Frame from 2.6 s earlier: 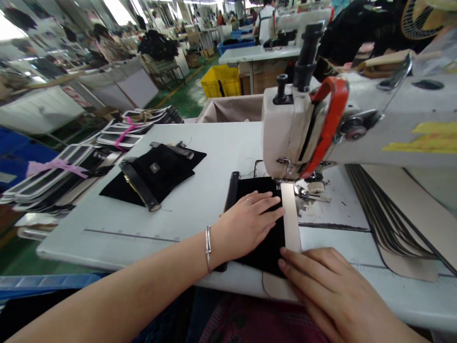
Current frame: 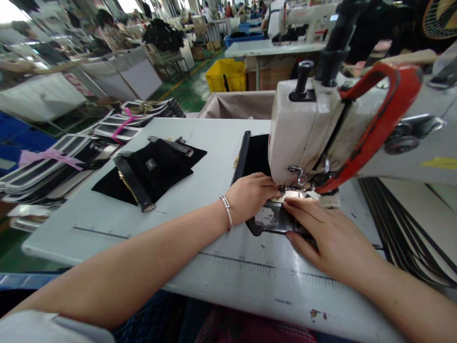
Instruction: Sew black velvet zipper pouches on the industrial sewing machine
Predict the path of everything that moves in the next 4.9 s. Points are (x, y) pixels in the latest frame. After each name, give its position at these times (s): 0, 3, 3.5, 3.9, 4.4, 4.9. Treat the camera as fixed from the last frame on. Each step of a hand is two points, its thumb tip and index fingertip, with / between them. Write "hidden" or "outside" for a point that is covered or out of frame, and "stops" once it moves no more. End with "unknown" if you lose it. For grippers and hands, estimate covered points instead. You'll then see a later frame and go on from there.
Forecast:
beige rounded strip: (425, 214) outside outside (342, 324) (275, 280) (288, 269)
stack of beige strips: (407, 233) hidden hidden (409, 242) stops
right hand: (292, 234)/(286, 206) outside unknown

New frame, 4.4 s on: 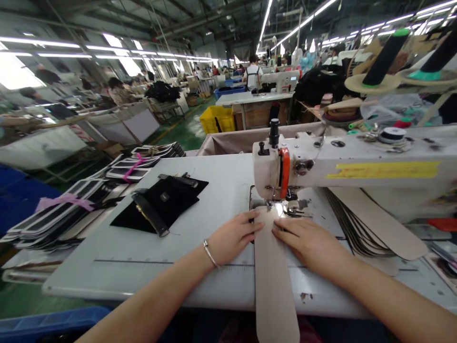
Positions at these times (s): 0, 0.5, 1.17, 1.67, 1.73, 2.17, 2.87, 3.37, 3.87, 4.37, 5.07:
black velvet zipper panel: (166, 201) (166, 201) (166, 201) (164, 198) (162, 197) (192, 218) (254, 262) (254, 260) (252, 248) (256, 253) (253, 259)
beige rounded strip: (274, 281) (282, 268) (280, 268) (282, 260) (282, 262) (281, 272) (289, 270) (290, 270) (291, 275) stops
left hand: (255, 233)/(266, 224) (261, 231)/(271, 223) (262, 233)/(272, 224) (181, 209)/(178, 200) (179, 204)/(174, 196) unknown
right hand: (290, 241)/(272, 234) (294, 233)/(277, 225) (294, 234)/(279, 225) (292, 239)/(280, 226) (292, 239)/(280, 226) (284, 236)/(274, 227) (281, 235)/(271, 223) (281, 235)/(271, 221) (286, 242)/(270, 230) (286, 244)/(272, 231) (286, 247)/(271, 232)

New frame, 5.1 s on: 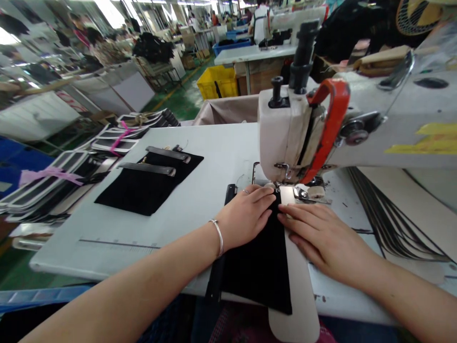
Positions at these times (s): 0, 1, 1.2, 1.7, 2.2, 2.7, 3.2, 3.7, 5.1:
black velvet zipper panel: (253, 252) (254, 228) (254, 232) (256, 232) (254, 226) (253, 204) (252, 189) (250, 178) (248, 163)
beige rounded strip: (300, 272) (292, 248) (293, 244) (294, 243) (292, 235) (289, 215) (288, 206) (287, 197) (290, 190)
left hand: (272, 210)/(278, 200) (279, 272)/(285, 248) (275, 298)/(288, 291) (280, 298)/(292, 290) (279, 238)/(288, 222) (279, 253)/(284, 243) (271, 240)/(281, 240) (273, 218)/(280, 216) (267, 191)/(276, 193)
right hand: (294, 237)/(276, 218) (306, 269)/(289, 249) (318, 298)/(297, 276) (317, 298)/(294, 277) (316, 297)/(284, 283) (309, 275)/(281, 256) (305, 265)/(282, 246) (296, 241)/(281, 227) (287, 218)/(280, 203)

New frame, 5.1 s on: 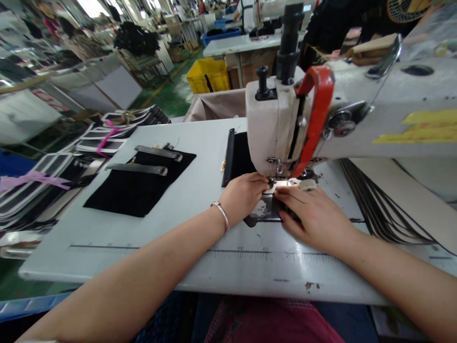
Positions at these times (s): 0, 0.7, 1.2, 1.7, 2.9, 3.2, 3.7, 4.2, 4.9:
black velvet zipper panel: (241, 159) (239, 159) (229, 143) hidden hidden hidden hidden hidden hidden
black velvet zipper panel: (126, 191) (126, 191) (126, 191) (126, 191) (126, 191) (126, 191) (144, 198) (160, 205) (221, 246)
beige rounded strip: (414, 198) (414, 198) (355, 224) (309, 245) (285, 254) (286, 255) (276, 231) (273, 227) (279, 247)
left hand: (262, 187)/(270, 189) (260, 187)/(270, 191) (253, 168)/(257, 169) (255, 190)/(262, 180) (262, 223)/(272, 201) (263, 224)/(272, 202) unknown
right hand: (282, 212)/(275, 197) (339, 214)/(332, 205) unknown

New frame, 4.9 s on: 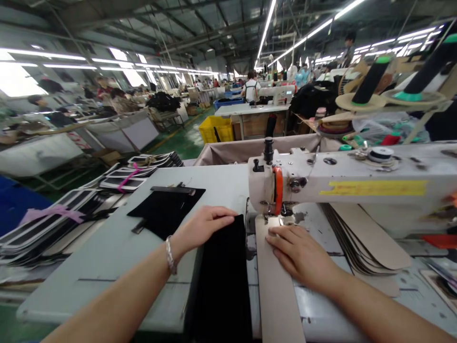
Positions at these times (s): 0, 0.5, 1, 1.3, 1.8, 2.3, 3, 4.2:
black velvet zipper panel: (223, 281) (250, 285) (255, 277) (251, 278) (251, 266) (248, 279) (248, 272) (250, 255)
beige rounded strip: (277, 286) (289, 290) (289, 290) (290, 296) (289, 293) (289, 293) (287, 287) (282, 269)
left hand: (237, 222)/(241, 223) (264, 225)/(261, 231) (262, 220)/(260, 226) (266, 248)/(267, 245) (268, 333)/(278, 326) (265, 240)/(269, 228) (264, 234)/(268, 227) (267, 302)/(278, 291)
right hand: (277, 252)/(266, 240) (280, 253)/(268, 236) (280, 252)/(267, 233) (283, 253)/(267, 239) (285, 268)/(270, 250) (285, 270)/(270, 250) (286, 264)/(271, 246) (307, 331)/(277, 313)

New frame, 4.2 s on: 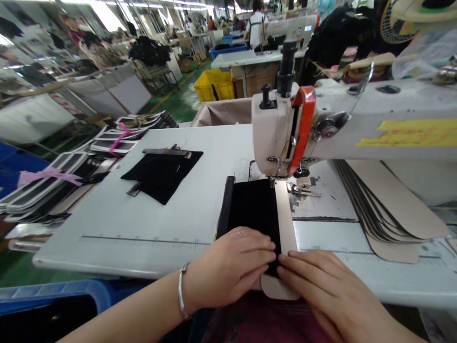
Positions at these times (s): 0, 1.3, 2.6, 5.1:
black velvet zipper panel: (251, 219) (248, 192) (244, 162) (222, 135)
beige rounded strip: (286, 233) (282, 206) (280, 187) hidden
stack of beige strips: (382, 205) (382, 205) (382, 205) (383, 193)
left hand: (269, 263)/(281, 254) (270, 238)/(279, 235) (266, 195)/(271, 193) unknown
right hand: (310, 290)/(279, 273) (301, 263)/(276, 245) (284, 218)/(276, 200) (377, 213)/(383, 203)

